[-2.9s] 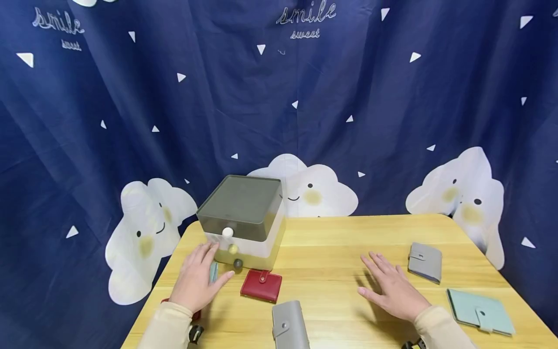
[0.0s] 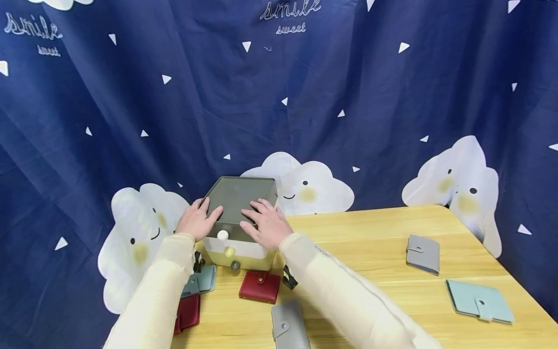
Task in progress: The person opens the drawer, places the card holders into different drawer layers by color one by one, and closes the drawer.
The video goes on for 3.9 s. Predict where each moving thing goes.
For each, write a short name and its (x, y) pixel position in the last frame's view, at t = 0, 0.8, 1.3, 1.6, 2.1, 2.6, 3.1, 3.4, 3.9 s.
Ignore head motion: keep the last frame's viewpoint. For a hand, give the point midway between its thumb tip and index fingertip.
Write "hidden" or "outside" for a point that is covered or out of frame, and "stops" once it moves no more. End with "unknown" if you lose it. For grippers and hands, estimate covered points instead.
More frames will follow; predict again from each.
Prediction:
three-tier drawer cabinet: (241, 221) (244, 221) (256, 220) (260, 221) (269, 220) stops
dark gray drawer with white knob: (230, 231) (233, 231) (248, 229) (253, 229) (265, 227) (270, 227) stops
left hand: (211, 202) (214, 202) (227, 201) (233, 201) (244, 201) (250, 200) stops

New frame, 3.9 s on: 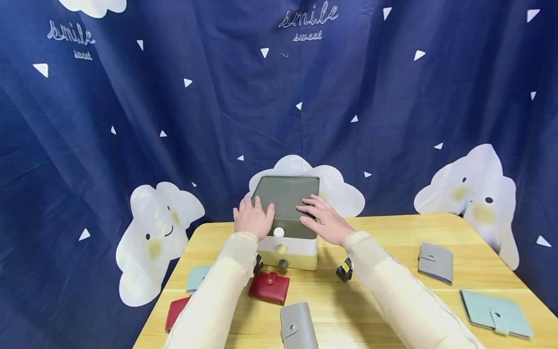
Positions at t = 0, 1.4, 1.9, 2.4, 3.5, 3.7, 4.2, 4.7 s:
three-tier drawer cabinet: (285, 221) (310, 219) (321, 216) (325, 215) stops
dark gray drawer with white knob: (282, 229) (310, 226) (322, 224) stops
left hand: (263, 200) (280, 201) (293, 199) unknown
right hand: (298, 213) (327, 209) (339, 205) (343, 202) (338, 200) unknown

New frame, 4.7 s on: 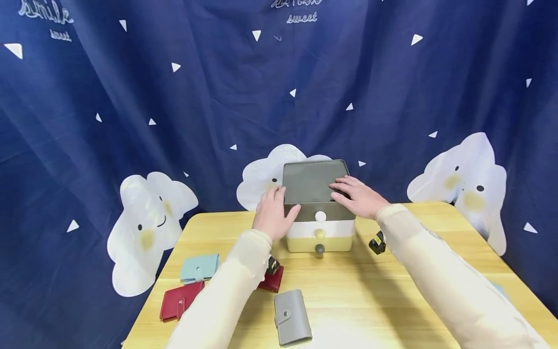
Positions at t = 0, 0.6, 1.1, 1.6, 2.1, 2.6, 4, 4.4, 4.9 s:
dark gray drawer with white knob: (320, 212) (320, 212) (320, 212) (320, 211) (320, 212) (320, 211) (323, 219) (324, 222) (325, 226)
left hand: (290, 196) (313, 219) (324, 227) (323, 220) (323, 219) (324, 219) (327, 238) (329, 243) (330, 250)
right hand: (330, 191) (316, 190) (315, 189) unknown

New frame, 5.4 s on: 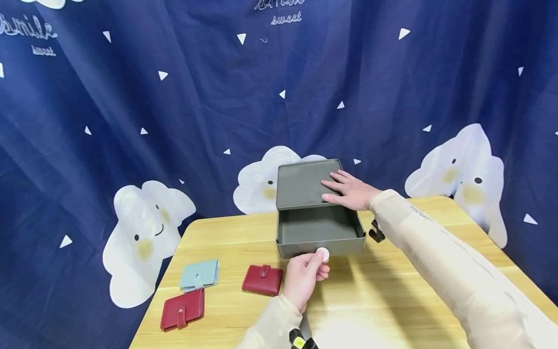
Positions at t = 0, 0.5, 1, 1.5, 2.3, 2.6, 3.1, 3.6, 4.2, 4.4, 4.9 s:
gray card holder: (304, 325) (304, 325) (304, 325) (304, 325) (304, 325) (304, 325) (304, 325) (304, 325) (294, 327) (295, 328) (288, 328)
left hand: (325, 259) (329, 264) (329, 266) (328, 267) (318, 289) (302, 288) (287, 295) (292, 304) (293, 310) stops

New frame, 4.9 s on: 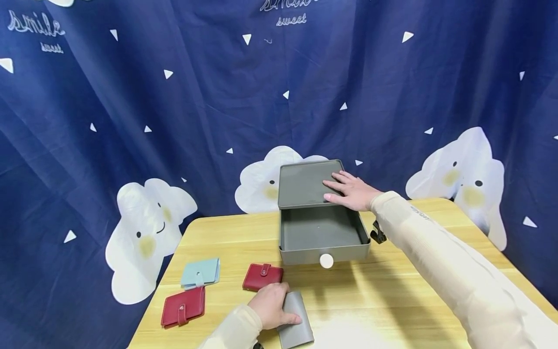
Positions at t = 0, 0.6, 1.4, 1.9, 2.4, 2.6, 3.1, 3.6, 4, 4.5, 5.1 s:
gray card holder: (295, 321) (298, 323) (302, 326) (295, 321) (286, 320) (280, 321) (271, 316) (272, 300) (262, 285) (246, 263) (241, 234)
left hand: (294, 311) (294, 310) (295, 304) (284, 301) (274, 299) (273, 300) (269, 294) (264, 282) (253, 269) (236, 249) (225, 226)

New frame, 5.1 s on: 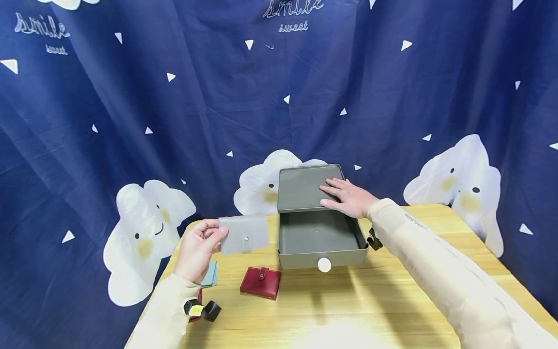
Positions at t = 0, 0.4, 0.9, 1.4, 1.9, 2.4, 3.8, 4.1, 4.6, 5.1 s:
gray card holder: (243, 234) (255, 229) (272, 225) (290, 224) (309, 225) (320, 226) (332, 223) stops
left hand: (224, 228) (234, 223) (252, 215) (274, 212) (296, 215) (306, 215) (314, 225) stops

